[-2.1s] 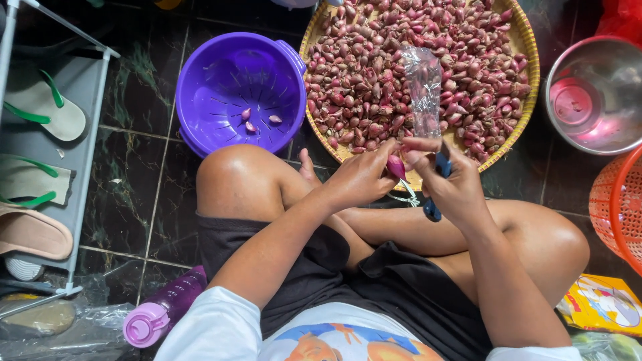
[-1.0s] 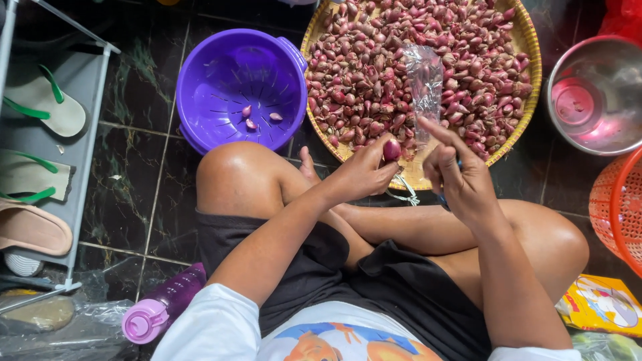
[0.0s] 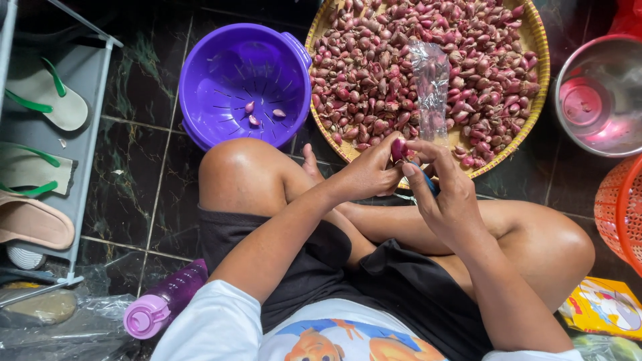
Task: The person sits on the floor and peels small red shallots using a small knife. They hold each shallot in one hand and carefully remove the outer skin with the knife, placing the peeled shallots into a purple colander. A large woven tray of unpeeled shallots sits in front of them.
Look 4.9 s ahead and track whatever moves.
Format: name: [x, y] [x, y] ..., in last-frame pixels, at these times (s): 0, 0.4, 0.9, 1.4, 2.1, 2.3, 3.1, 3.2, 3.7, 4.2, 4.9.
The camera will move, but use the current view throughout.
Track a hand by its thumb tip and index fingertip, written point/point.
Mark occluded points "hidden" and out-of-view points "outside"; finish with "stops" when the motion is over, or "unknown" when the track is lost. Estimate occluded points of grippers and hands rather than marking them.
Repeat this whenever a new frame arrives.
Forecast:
small blue utility knife: [425, 180] [425, 177] [422, 173] [421, 172] [423, 172] [424, 173] [423, 176] [423, 176] [444, 171] [423, 174] [424, 172]
left hand: [407, 165]/[405, 160] [406, 166]/[406, 161] [407, 168]/[406, 161] [407, 165]/[405, 161] [407, 165]/[409, 155] [415, 160]/[407, 158] [415, 163]/[418, 146] [414, 162]/[409, 156] [403, 164]/[404, 152] [407, 155]/[407, 151] [407, 151]/[409, 150]
right hand: [410, 164]/[412, 141] [410, 162]/[410, 141] [404, 160]/[405, 141] [403, 159]/[402, 144] [407, 167]/[409, 144] [406, 167]/[403, 147] [403, 171]/[402, 149] [404, 170]/[403, 150] [432, 148]/[428, 128] [405, 163]/[413, 138] [405, 158]/[412, 140]

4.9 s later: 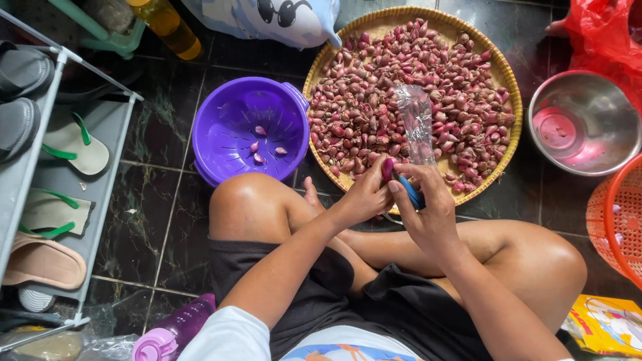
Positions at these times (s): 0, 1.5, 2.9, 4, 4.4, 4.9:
small red shallot: [388, 168] [390, 170] [391, 176] [393, 180] [396, 188] [387, 180]
small blue utility knife: [410, 193] [414, 191] [434, 183] [441, 184] [432, 193] [439, 203]
left hand: [396, 176]/[398, 175] [399, 183]/[394, 180] [393, 186]/[395, 181] [402, 193]/[405, 186] [398, 198]/[417, 185] [396, 191]/[401, 188]
right hand: [393, 181]/[397, 165] [400, 179]/[402, 163] [397, 170]/[402, 168] [408, 171]/[402, 153] [393, 191]/[393, 177] [450, 158]/[435, 139]

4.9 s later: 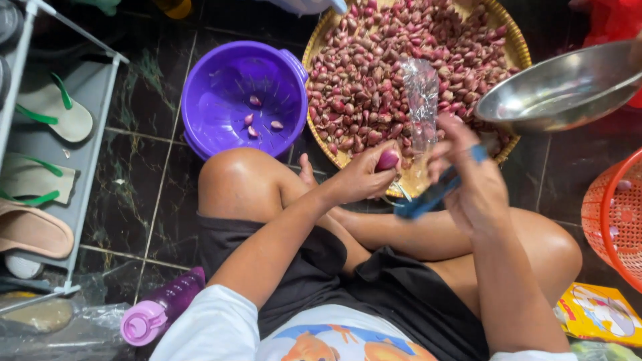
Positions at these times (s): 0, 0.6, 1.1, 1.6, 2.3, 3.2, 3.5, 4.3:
small red shallot: [387, 160] [387, 159] [387, 160] [386, 162] [388, 165] [388, 170] [390, 172] [339, 208]
small blue utility knife: [441, 188] [413, 180] [416, 178] [415, 180] [418, 182] [421, 186] [432, 183] [448, 292]
left hand: [396, 173]/[402, 169] [388, 175]/[402, 166] [387, 176]/[403, 162] [388, 176]/[404, 161] [389, 177]/[400, 171] [387, 180]/[408, 158] [387, 182]/[409, 158] [339, 219]/[342, 207]
right hand: [457, 140]/[442, 119] [396, 175]/[393, 144] [396, 171]/[396, 154] [393, 174]/[396, 156] [393, 175]/[392, 161] [395, 179]/[394, 161] [405, 168]/[397, 156] [442, 245]/[421, 225]

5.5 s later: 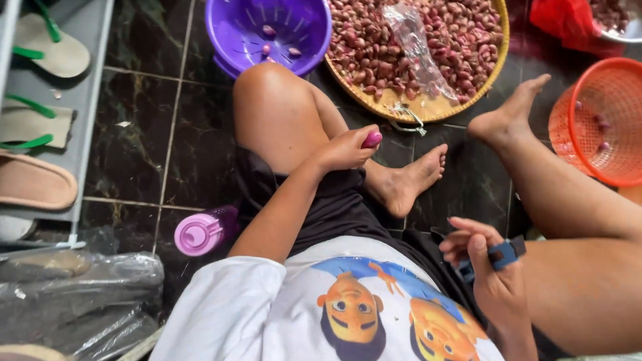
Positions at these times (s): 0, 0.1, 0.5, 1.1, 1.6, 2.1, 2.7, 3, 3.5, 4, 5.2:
small red shallot: [372, 139] [370, 139] [362, 134] [381, 144] [382, 142] [384, 139] [385, 144] [386, 144] [387, 142] [386, 142] [397, 108]
small blue utility knife: [494, 258] [486, 224] [388, 147] [401, 164] [408, 107] [389, 138] [388, 85] [395, 50] [401, 69] [407, 58] [429, 98]
round woven tray of shallots: [413, 32] [413, 32] [413, 32] [413, 32] [415, 42] [407, 45] [408, 39] [409, 59] stops
clear plastic wrapper: [417, 50] [417, 50] [417, 50] [417, 50] [417, 50] [417, 50] [403, 50] [428, 40] [463, 57] stops
left hand: [375, 146]/[366, 145] [373, 146]/[366, 145] [363, 145]/[365, 137] [380, 153]/[380, 151] [379, 147]/[380, 147] [384, 143]/[384, 144] [383, 147]/[384, 144] [382, 147]/[380, 142] [385, 143]/[385, 142] [385, 143]/[384, 142] [393, 114]/[402, 106]
right hand: [476, 238]/[454, 224] [475, 200]/[456, 191] [390, 156]/[384, 158] [402, 173]/[393, 176] [411, 114]/[406, 102] [397, 144]/[387, 134] [387, 94]/[373, 84] [402, 62]/[391, 48] [404, 77]/[383, 76] [400, 81]/[381, 68] [401, 99]/[404, 87]

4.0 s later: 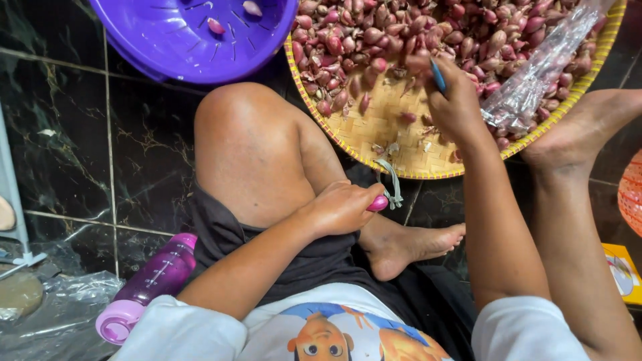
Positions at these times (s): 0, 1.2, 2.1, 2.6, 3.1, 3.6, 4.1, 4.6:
small red shallot: [377, 204] [398, 172] [390, 171] [400, 173] [401, 179] [396, 179] [394, 171] [389, 173]
small blue utility knife: [438, 76] [440, 192] [431, 212] [427, 222] [444, 206] [434, 210] [439, 169] [411, 187]
left hand: [374, 207]/[376, 201] [390, 182]/[406, 168] [391, 178]/[394, 187] [389, 182]/[400, 193] [390, 183]/[403, 199] [386, 177]/[412, 170] [382, 171]/[406, 163] [381, 173]/[378, 173]
right hand: [419, 109]/[394, 85] [399, 181]/[409, 161] [400, 198]/[399, 176] [425, 196]/[419, 170] [409, 187]/[421, 178] [402, 188]/[407, 186] [416, 164]/[419, 148] [379, 183]/[389, 162]

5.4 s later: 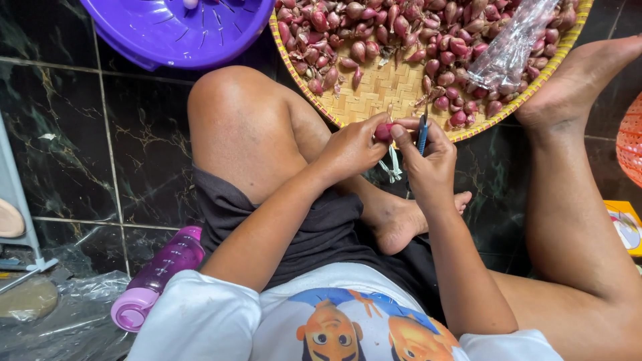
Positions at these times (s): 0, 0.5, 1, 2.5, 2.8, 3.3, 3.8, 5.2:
small red shallot: [384, 131] [387, 133] [385, 143] [387, 168] [387, 168] [390, 168] [387, 166] [386, 156]
small blue utility knife: [422, 137] [439, 141] [428, 163] [402, 181] [406, 181] [413, 181] [430, 174] [434, 160]
left hand: [380, 143]/[389, 133] [388, 144]/[392, 142] [386, 153]/[393, 148] [385, 174]/[381, 174] [385, 174]/[379, 174] [387, 174]/[386, 174] [385, 171]/[393, 168] [384, 162]/[391, 155]
right hand: [395, 128]/[399, 124] [428, 124]/[412, 115] [399, 143]/[399, 142] [415, 195]/[397, 166] [416, 194]/[397, 171] [419, 187]/[401, 169] [393, 171]/[399, 162] [393, 157]/[399, 150]

